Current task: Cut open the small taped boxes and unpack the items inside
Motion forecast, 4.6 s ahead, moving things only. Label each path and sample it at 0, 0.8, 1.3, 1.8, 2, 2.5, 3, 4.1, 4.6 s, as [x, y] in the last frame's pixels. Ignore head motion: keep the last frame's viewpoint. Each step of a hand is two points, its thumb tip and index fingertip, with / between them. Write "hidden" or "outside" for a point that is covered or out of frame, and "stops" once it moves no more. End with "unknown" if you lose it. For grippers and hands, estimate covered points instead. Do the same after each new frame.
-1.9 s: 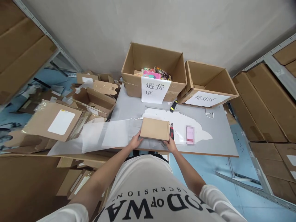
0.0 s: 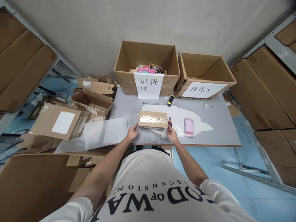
left hand: [140, 129]/[138, 123] [138, 124]/[139, 123] [140, 127]/[140, 125] [138, 127]/[138, 125] [138, 134]/[137, 128] [139, 129]/[139, 126] [140, 122]/[139, 120] [151, 137]/[152, 128] [151, 138]/[152, 129]
right hand: [165, 131]/[168, 124] [167, 124]/[166, 127] [165, 125]/[164, 125] [167, 126]/[167, 124] [167, 134]/[167, 127] [165, 129]/[165, 125] [165, 121]/[165, 123] [168, 131]/[170, 128] [169, 131]/[171, 128]

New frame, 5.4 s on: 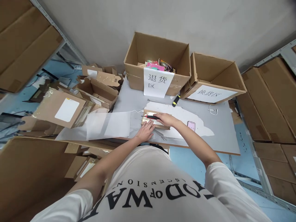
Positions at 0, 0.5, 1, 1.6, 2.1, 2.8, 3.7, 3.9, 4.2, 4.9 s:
red and black utility knife: [153, 117] [153, 113] [159, 111] [171, 112] [181, 115] [191, 122] [184, 127] [182, 125] [181, 125] [179, 131]
left hand: [153, 134]/[156, 126] [151, 135]/[155, 125] [152, 134]/[155, 125] [152, 133]/[155, 124] [153, 134]/[156, 124] [153, 133]/[157, 124] [156, 128]/[154, 116] stops
right hand: [156, 120]/[152, 116] [158, 120]/[153, 115] [160, 120]/[156, 116] [173, 121]/[168, 118] [185, 125]/[180, 121] [187, 129]/[185, 124] [180, 132]/[178, 129] [179, 132]/[178, 129] [179, 133]/[177, 130] [177, 139]/[175, 136]

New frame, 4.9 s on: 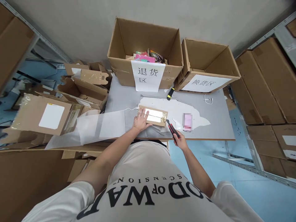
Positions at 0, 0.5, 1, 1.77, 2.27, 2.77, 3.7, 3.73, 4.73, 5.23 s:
red and black utility knife: [173, 129] [174, 135] [180, 127] [172, 121] [172, 120] [166, 122] stops
left hand: [153, 124]/[148, 111] [152, 124]/[148, 111] [149, 122]/[147, 111] [137, 115]/[137, 112] [133, 110]/[138, 111] [134, 115]/[137, 114] [139, 114]/[141, 116] [139, 113]/[141, 114] [143, 121]/[150, 121] [150, 124]/[150, 121]
right hand: [173, 133]/[172, 130] [175, 139]/[173, 135] [180, 131]/[180, 125] [167, 126]/[170, 120] [169, 122]/[170, 119] [167, 109]/[164, 110] unknown

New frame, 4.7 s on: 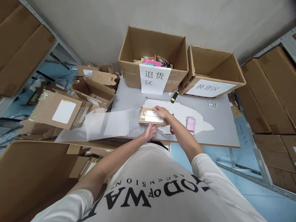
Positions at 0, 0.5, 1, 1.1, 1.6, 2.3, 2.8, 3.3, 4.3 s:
red and black utility knife: [172, 128] [172, 128] [173, 121] [173, 120] [176, 121] [176, 122] [175, 127] [184, 130] [151, 113]
left hand: [147, 121]/[153, 122] [154, 124]/[153, 122] [155, 125]/[154, 116] [155, 126]/[154, 116] [154, 127]/[154, 116] [156, 125]/[151, 110] [156, 124]/[150, 110] [154, 125]/[151, 113] [150, 132]/[153, 123]
right hand: [153, 108]/[154, 110] [175, 116]/[177, 114] [171, 129]/[175, 123] [171, 127]/[175, 122] [176, 126]/[177, 122] [176, 126]/[176, 121] [177, 133]/[175, 127] [184, 136]/[183, 130] [158, 119]/[151, 115]

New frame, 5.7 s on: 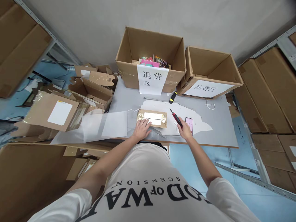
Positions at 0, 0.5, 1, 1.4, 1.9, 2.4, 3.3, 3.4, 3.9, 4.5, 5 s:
red and black utility knife: [177, 119] [177, 115] [171, 120] [171, 124] stops
left hand: [150, 131]/[152, 123] [151, 128]/[152, 119] [149, 130]/[151, 121] [148, 133]/[150, 122] [148, 134]/[151, 121] [147, 136]/[150, 122] [138, 125]/[142, 112] [138, 125]/[142, 112] [138, 123]/[143, 113] [148, 123]/[146, 121] [147, 130]/[140, 112]
right hand: [178, 124]/[179, 117] [176, 121]/[179, 115] [169, 127]/[173, 122] [157, 120]/[156, 111] [157, 112]/[157, 112] [158, 106]/[160, 107] [156, 127]/[157, 120] [157, 125]/[157, 122] [157, 131]/[155, 127] [155, 118]/[156, 118] [159, 126]/[168, 114]

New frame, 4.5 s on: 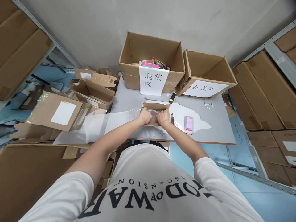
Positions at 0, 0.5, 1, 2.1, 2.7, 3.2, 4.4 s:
small taped cardboard box: [154, 115] [154, 118] [154, 117] [155, 117] [154, 117] [157, 117] [165, 113]
left hand: [150, 122]/[148, 120] [149, 129]/[142, 112] [149, 129]/[141, 111] [149, 129]/[141, 112] [149, 128]/[141, 111] [149, 128]/[141, 111] [153, 116]/[151, 115]
right hand: [157, 118]/[157, 117] [160, 124]/[168, 113] [161, 123]/[167, 113] [156, 121]/[159, 117] [157, 117]/[157, 115] unknown

